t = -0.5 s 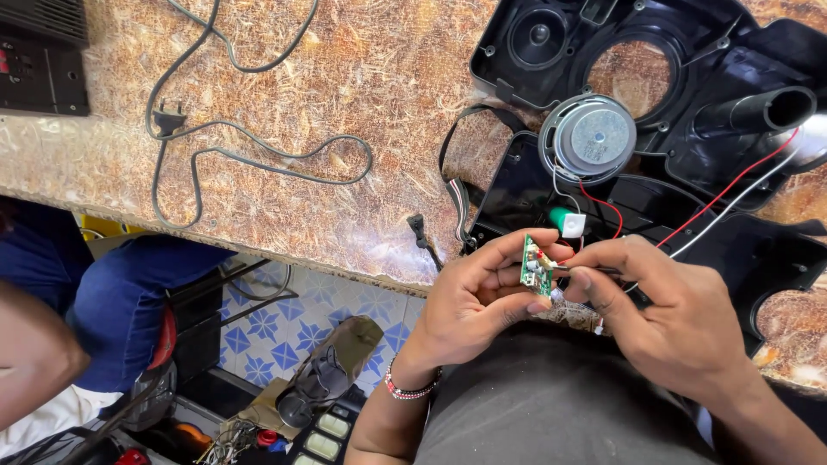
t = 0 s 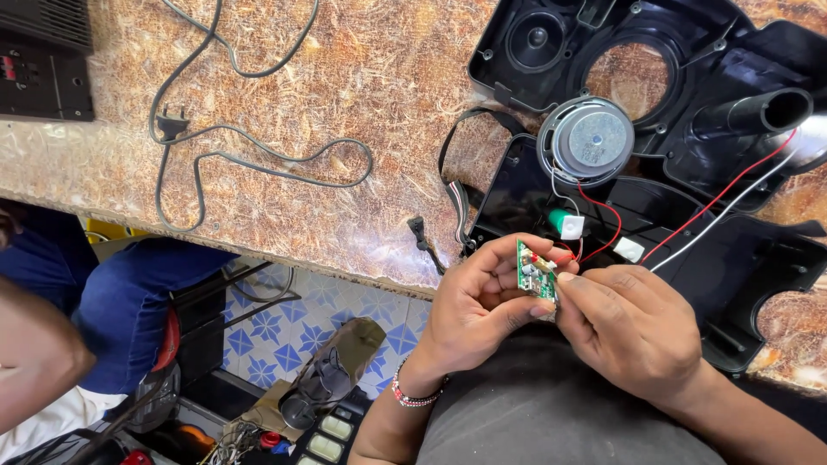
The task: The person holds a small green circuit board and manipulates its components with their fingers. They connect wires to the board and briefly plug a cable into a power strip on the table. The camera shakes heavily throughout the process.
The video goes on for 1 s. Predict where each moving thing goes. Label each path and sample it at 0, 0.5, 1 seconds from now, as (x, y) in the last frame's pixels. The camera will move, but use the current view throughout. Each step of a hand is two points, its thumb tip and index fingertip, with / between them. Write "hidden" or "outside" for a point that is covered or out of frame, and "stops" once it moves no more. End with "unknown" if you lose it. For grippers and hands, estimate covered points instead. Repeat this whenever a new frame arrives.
red and black wire with white connector: (557, 274) (554, 270) (576, 273)
left hand: (551, 306)/(552, 250) (555, 314)/(557, 242) (525, 301)/(535, 234)
right hand: (560, 289)/(567, 279) (569, 273)/(566, 258) (593, 284)/(591, 269)

